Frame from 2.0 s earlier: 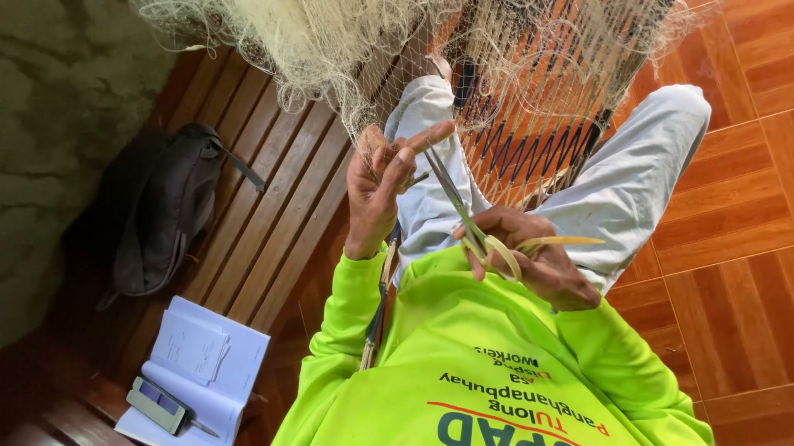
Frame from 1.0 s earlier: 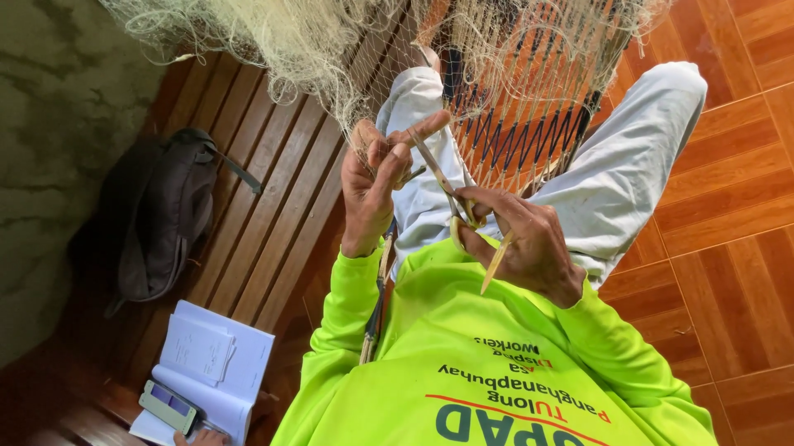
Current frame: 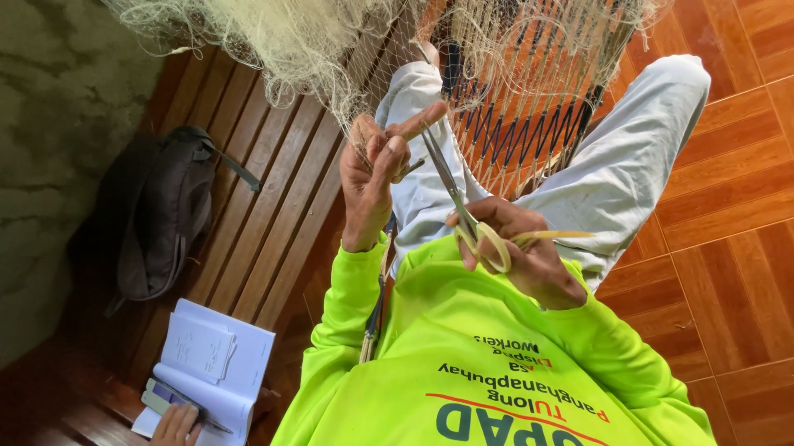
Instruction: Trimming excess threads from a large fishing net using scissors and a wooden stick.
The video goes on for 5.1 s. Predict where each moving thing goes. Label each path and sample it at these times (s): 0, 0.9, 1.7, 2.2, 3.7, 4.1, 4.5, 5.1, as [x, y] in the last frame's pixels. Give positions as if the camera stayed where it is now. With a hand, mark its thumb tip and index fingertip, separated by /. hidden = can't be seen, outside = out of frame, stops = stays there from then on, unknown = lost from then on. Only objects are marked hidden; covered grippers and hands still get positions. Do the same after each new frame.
yellow-handled scissors: [462, 208] [457, 203] [453, 205] [455, 202] [452, 202] [457, 223] [449, 222] [469, 208]
thin wooden stick: [552, 235] [556, 213] [554, 211] [556, 210] [552, 207] [505, 274] [484, 266] [513, 197]
left hand: [400, 137]/[381, 163] [405, 139]/[389, 169] [408, 137]/[389, 164] [414, 152]/[381, 163] [406, 137]/[388, 161] [361, 123]/[361, 140] [355, 122]/[353, 134] [349, 126]/[349, 142]
right hand: [477, 242]/[453, 218] [485, 224]/[447, 212] [482, 226]/[443, 214] [484, 225]/[445, 213] [476, 223]/[441, 204] [462, 256]/[457, 214] [464, 243]/[455, 214] [468, 202]/[462, 180]

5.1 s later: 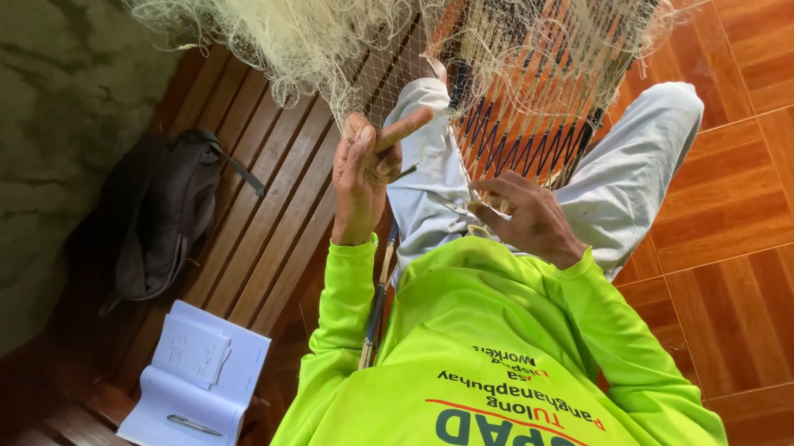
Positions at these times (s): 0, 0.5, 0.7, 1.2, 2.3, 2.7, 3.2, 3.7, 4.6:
thin wooden stick: [522, 204] [558, 127] [560, 139] [552, 141] [543, 146] [544, 139] [558, 134] [553, 135] [552, 135]
large white fishing net: [341, 40] [356, 0] [353, 2] [337, 0] outside outside outside outside outside
left hand: [365, 127]/[365, 143] [363, 127]/[379, 140] [313, 130]/[342, 126] [298, 147]/[315, 126] [352, 123]/[374, 138] [351, 127]/[378, 139] [351, 126]/[372, 134] [346, 125]/[365, 132] [344, 122]/[364, 131]
right hand: [475, 208]/[471, 186] [488, 112]/[471, 111] [496, 114]/[481, 110] [498, 116]/[486, 115] [490, 125]/[477, 130] [485, 124]/[475, 126] [503, 115]/[489, 116] [498, 121]/[486, 124] [497, 123]/[484, 124]

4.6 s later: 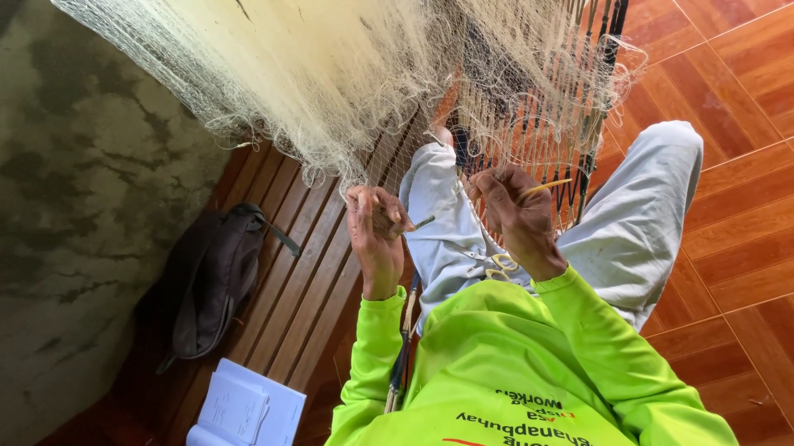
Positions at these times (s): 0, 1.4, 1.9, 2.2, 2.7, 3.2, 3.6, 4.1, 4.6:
thin wooden stick: [541, 187] [501, 207] [459, 204] [431, 193] [421, 190] [421, 207] [409, 225] [425, 189] [428, 174]
large white fishing net: [347, 74] [351, 83] [340, 97] [339, 93] [339, 96] [346, 97] [353, 90] [352, 80] [353, 74]
left hand: [354, 196]/[371, 201] [387, 206]/[393, 211] [421, 206]/[399, 224] [427, 208]/[399, 223] [432, 211]/[406, 224] [433, 218]/[411, 219] [422, 233]/[394, 169] [428, 187]/[444, 197] [426, 181]/[438, 159]
right hand: [489, 181]/[479, 183] [490, 206]/[490, 193] [493, 197]/[481, 186] [469, 189]/[459, 183] [459, 180]/[448, 179] [462, 188]/[452, 186] [449, 195]/[442, 196] [439, 186]/[445, 180] [442, 170]/[439, 168]

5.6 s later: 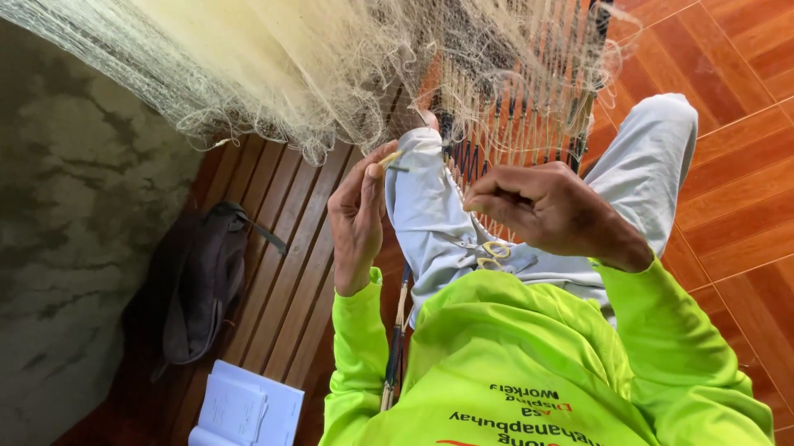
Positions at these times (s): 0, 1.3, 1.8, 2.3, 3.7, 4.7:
thin wooden stick: [387, 161] [394, 164] [403, 169] [386, 184] [387, 198] [389, 196]
large white fishing net: [323, 64] [326, 89] [322, 89] [316, 93] [330, 84] [324, 72]
left hand: [374, 167]/[390, 144] [382, 172]/[397, 147] [386, 175]/[407, 150] stops
right hand: [476, 204]/[467, 209] [448, 180]/[445, 174] [430, 173]/[414, 153] [408, 158]/[393, 143] [436, 165]/[429, 163] [432, 158]/[422, 149]

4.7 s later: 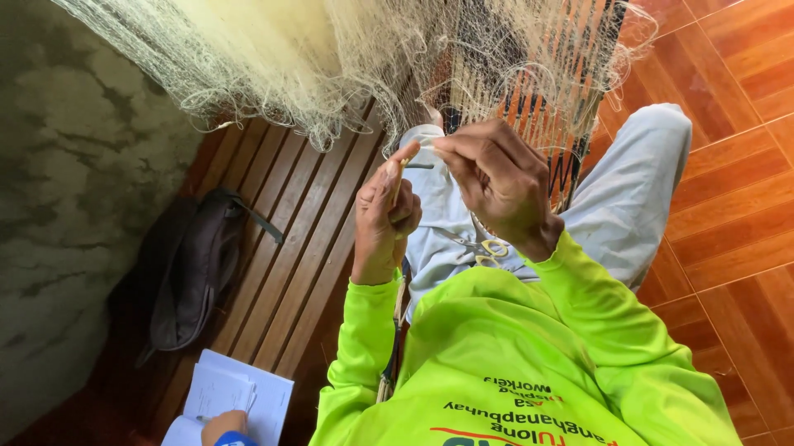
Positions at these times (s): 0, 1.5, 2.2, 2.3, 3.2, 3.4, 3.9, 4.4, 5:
thin wooden stick: [397, 186] [401, 198] [441, 224] [437, 234] [418, 236] [412, 235] hidden hidden [383, 227]
large white fishing net: [341, 56] [333, 55] [335, 45] [330, 46] [371, 7] [370, 9] [347, 24] [331, 64] [336, 71]
left hand: [391, 170]/[412, 142] [326, 197]/[328, 163] [432, 222]/[440, 199] [434, 224]/[441, 187] [395, 184]/[401, 185] [394, 183]/[404, 177] [422, 194]/[428, 184] [412, 197]/[409, 194] [404, 198]/[409, 198]
right hand: [445, 148]/[436, 139] [468, 151]/[465, 150] [440, 173]/[438, 170] [440, 175]/[438, 174] [465, 164]/[463, 164] [475, 161]/[470, 161] [436, 203]/[439, 206] [420, 190]/[420, 190] [415, 184]/[408, 196]

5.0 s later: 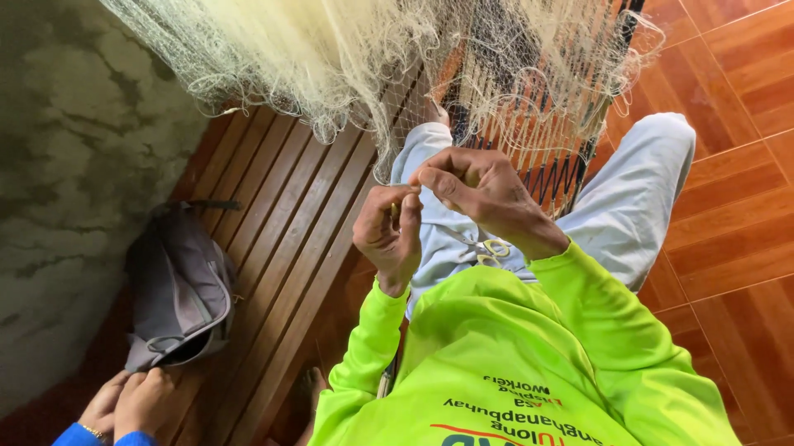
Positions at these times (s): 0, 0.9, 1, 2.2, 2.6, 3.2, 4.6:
thin wooden stick: [393, 216] [394, 209] [394, 196] [371, 204] [385, 201] [380, 197] hidden
right hand: [427, 173]/[419, 186] [420, 179]/[419, 178] [426, 174]/[421, 172] [437, 182]/[442, 184] [429, 180]/[419, 164] [419, 184]/[419, 197] [431, 192]/[427, 191]

